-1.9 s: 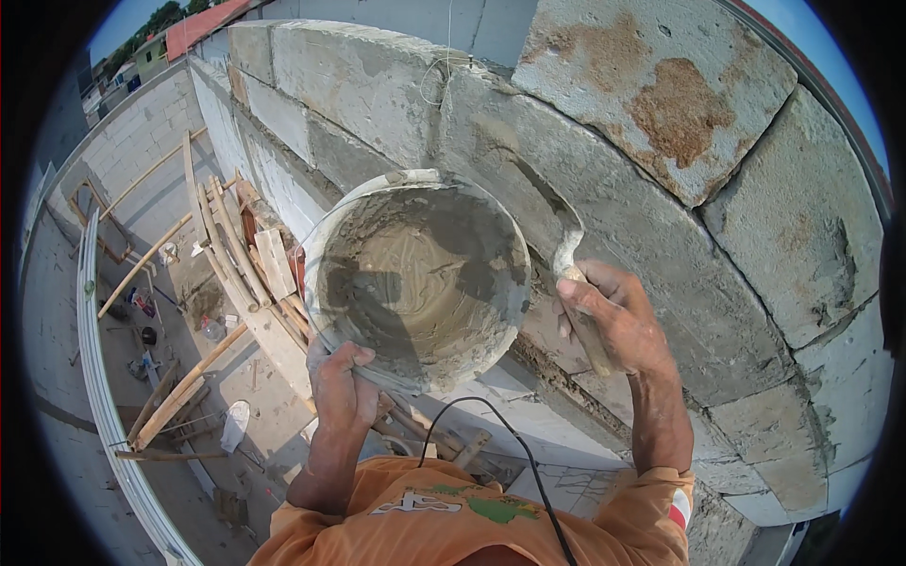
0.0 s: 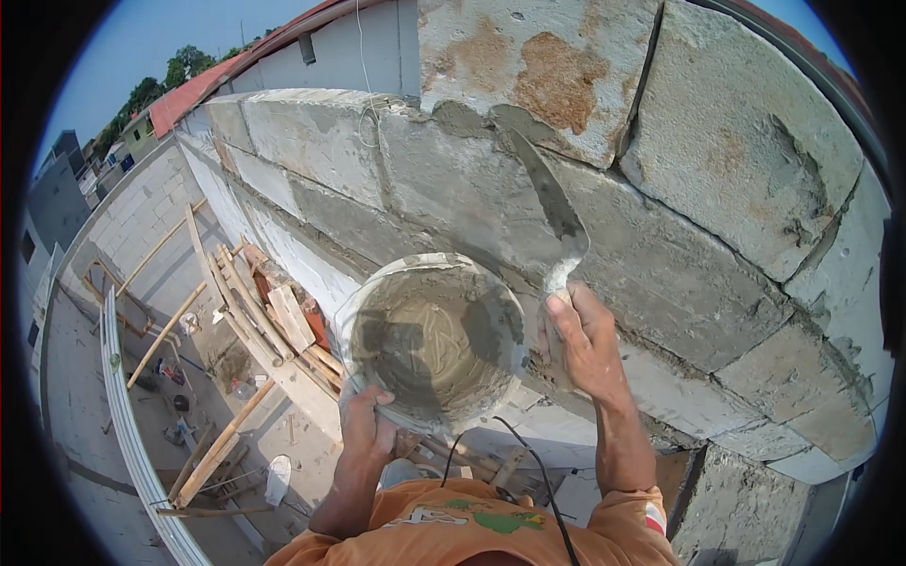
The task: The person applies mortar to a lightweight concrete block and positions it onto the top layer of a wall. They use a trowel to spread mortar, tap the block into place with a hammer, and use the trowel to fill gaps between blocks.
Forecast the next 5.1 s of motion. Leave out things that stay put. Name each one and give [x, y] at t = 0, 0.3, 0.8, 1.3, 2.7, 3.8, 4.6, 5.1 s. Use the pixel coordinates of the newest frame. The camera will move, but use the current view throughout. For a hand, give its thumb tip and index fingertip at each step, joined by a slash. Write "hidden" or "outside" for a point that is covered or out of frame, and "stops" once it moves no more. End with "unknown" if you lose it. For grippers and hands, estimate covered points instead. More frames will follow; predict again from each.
white mortar bucket: [432, 342] [432, 346] [438, 343] [441, 347] [426, 337] [425, 333] [447, 332] [439, 330]
wooden-handled trowel: [569, 262] [547, 224] [534, 216] [549, 331] [490, 348] [513, 210] [544, 340] [481, 342]
left hand: [384, 399]/[377, 360] [380, 397]/[385, 371] [383, 391]/[387, 368] [391, 397]/[387, 365] [382, 392]/[368, 341] [369, 385]/[356, 340] [398, 391]/[381, 343] [394, 396]/[390, 361]
right hand: [552, 301]/[548, 306] [548, 259]/[521, 275] [534, 258]/[518, 277] [557, 368]/[565, 350] [503, 380]/[512, 354] [506, 250]/[499, 270] [577, 351]/[577, 320] [518, 354]/[501, 324]

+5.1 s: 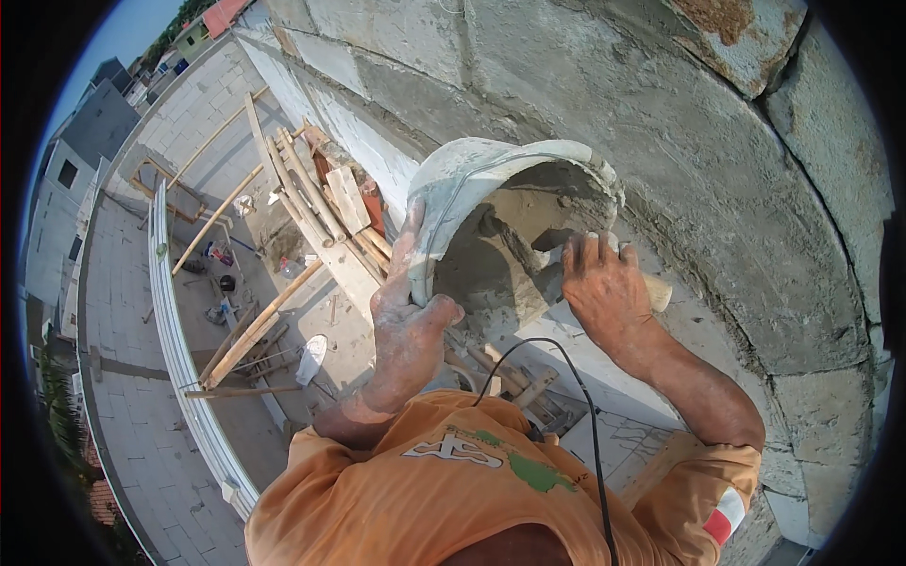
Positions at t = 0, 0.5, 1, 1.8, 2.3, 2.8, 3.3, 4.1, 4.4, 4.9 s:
white mortar bucket: [510, 233] [483, 231] [513, 257] [560, 285] [563, 290] [566, 293] [560, 287] [563, 285] [535, 273] [516, 265]
wooden-handled trowel: [552, 256] [523, 286] [787, 244] [808, 270] [793, 171] [774, 208] [813, 310] [614, 283] [603, 271] [512, 294]
left hand: [441, 303]/[444, 261] [407, 298]/[393, 230] [427, 309]/[424, 243] [477, 317]/[484, 253] [486, 316]/[496, 250] [487, 320]/[498, 262] [478, 312]/[490, 252] [497, 324]/[502, 253] [476, 316]/[476, 256] [445, 311]/[445, 252]
right hand: [589, 280]/[579, 241] [541, 335]/[553, 299] [778, 298]/[751, 304] [780, 308]/[768, 298] [787, 227]/[752, 231] [762, 261]/[737, 263] [783, 357]/[771, 343] [638, 316]/[634, 281] [629, 306]/[628, 273] [542, 307]/[527, 274]

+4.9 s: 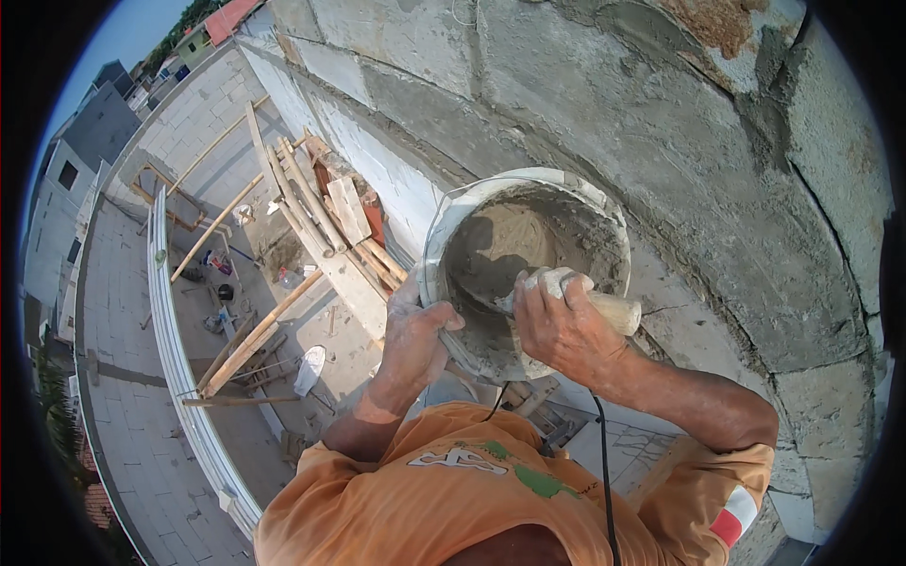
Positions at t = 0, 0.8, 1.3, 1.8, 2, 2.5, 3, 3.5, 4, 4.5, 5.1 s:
white mortar bucket: [525, 272] [492, 258] [477, 255] [444, 250] [437, 248] [435, 244] [442, 242] [451, 234] [449, 211] [475, 221] [515, 247]
wooden-handled trowel: [521, 300] [507, 284] [511, 297] [499, 258] [492, 233] [485, 249] [488, 263] [477, 277] [499, 252] [635, 190] [871, 178]
left hand: [456, 317]/[456, 259] [435, 310]/[424, 254] [429, 309]/[417, 260] [405, 304]/[391, 256] [403, 305]/[384, 252] [397, 305]/[381, 258] [407, 309]/[378, 260] [413, 309]/[383, 250] [402, 285]/[385, 243] [403, 286]/[404, 249] [439, 303]/[435, 244]
right hand: [551, 312]/[536, 280] [548, 291]/[527, 254] [544, 295]/[521, 261] [539, 261]/[519, 228] [527, 238]/[510, 204] [517, 259]/[499, 226] [519, 264]/[509, 234] [498, 300]/[498, 271] [507, 296]/[517, 263] [628, 250]/[640, 215] unknown

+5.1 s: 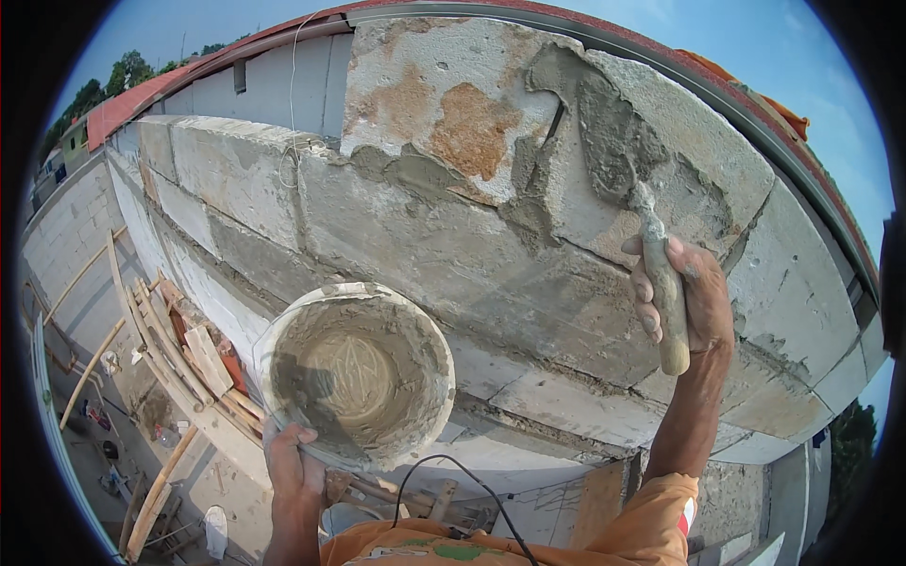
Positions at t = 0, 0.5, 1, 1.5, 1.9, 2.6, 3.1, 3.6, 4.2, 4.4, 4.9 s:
white mortar bucket: [357, 376] [379, 380] [382, 391] [395, 393] [393, 393] [390, 399] stops
wooden-handled trowel: [643, 205] [590, 183] [672, 211] [625, 220] [564, 222] [590, 222] [602, 249] [584, 291] [592, 229] [602, 206] [610, 215]
left hand: [309, 437]/[291, 388] [327, 430]/[317, 396] [331, 439]/[320, 402] [340, 441]/[334, 407] [338, 438]/[331, 397] [337, 442]/[328, 401] [335, 445]/[325, 400] [336, 444]/[331, 404] [340, 440]/[328, 399] [337, 437]/[325, 398] [334, 445]/[323, 394]
right hand: [675, 240]/[633, 251] [590, 220]/[579, 261] [656, 253]/[641, 266] [645, 262]/[612, 271] [580, 263]/[560, 281] [617, 250]/[572, 260] [610, 295]/[577, 298] [582, 331]/[562, 341] [614, 264]/[574, 272] [617, 250]/[576, 255] [617, 261]/[579, 265]

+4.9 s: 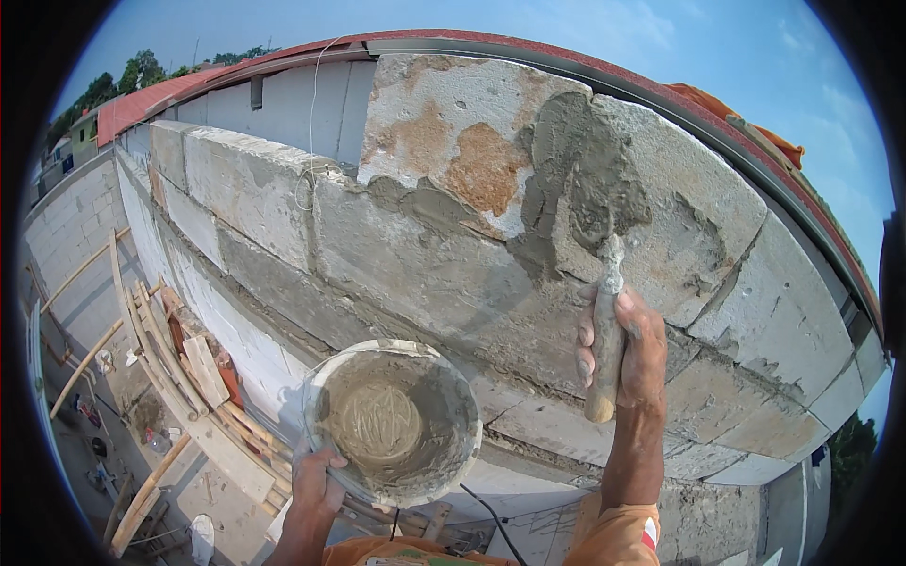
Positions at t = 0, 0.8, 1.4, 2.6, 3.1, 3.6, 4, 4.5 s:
wooden-handled trowel: [613, 252] [629, 247] [592, 333] [574, 293] [562, 313] [578, 319] [516, 399] [435, 428]
left hand: [339, 462]/[330, 412] [341, 463]/[336, 423] [337, 459]/[329, 417] [342, 461]/[337, 420] [335, 457]/[333, 416] [321, 458]/[327, 436] [328, 460]/[318, 421] [341, 462]/[329, 416]
right hand: [619, 295]/[583, 298] [632, 296]/[598, 303] [583, 369]/[570, 375] [564, 338]/[559, 341] [559, 357]/[547, 359] [577, 360]/[554, 364] [511, 432]/[512, 424] [469, 442]/[457, 421]

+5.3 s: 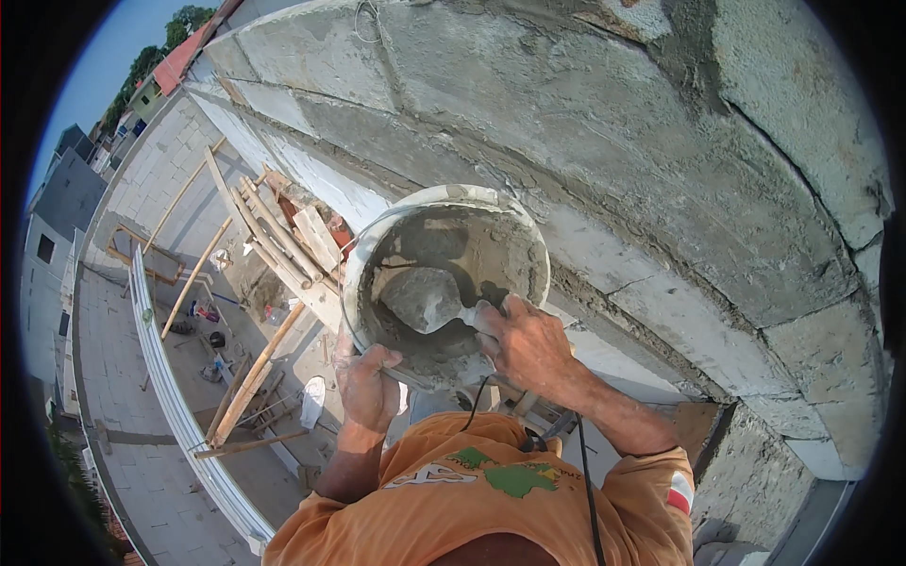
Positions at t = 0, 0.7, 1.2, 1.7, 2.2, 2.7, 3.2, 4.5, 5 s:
white mortar bucket: [446, 286] [496, 292] [505, 286] [494, 296] [509, 303] [529, 307] [538, 315] [539, 302] [544, 308]
wooden-handled trowel: [464, 314] [723, 160] [640, 167] [716, 243] [784, 253] [745, 207] [683, 347] [529, 344] [593, 345]
left hand: [394, 353]/[369, 290] [423, 345]/[419, 286] [429, 336]/[429, 276] [424, 343]/[422, 286] [431, 340]/[442, 298] [449, 342]/[455, 289] [462, 349]/[463, 289] [476, 364]/[468, 293] [468, 360]/[468, 294]
right hand: [496, 341]/[490, 307] [733, 228]/[718, 244] [622, 221]/[633, 208] [680, 278]/[712, 255] [781, 305]/[759, 311] [739, 272]/[722, 264] [684, 379]/[702, 350] [552, 385]/[562, 360] [596, 392]/[608, 367]

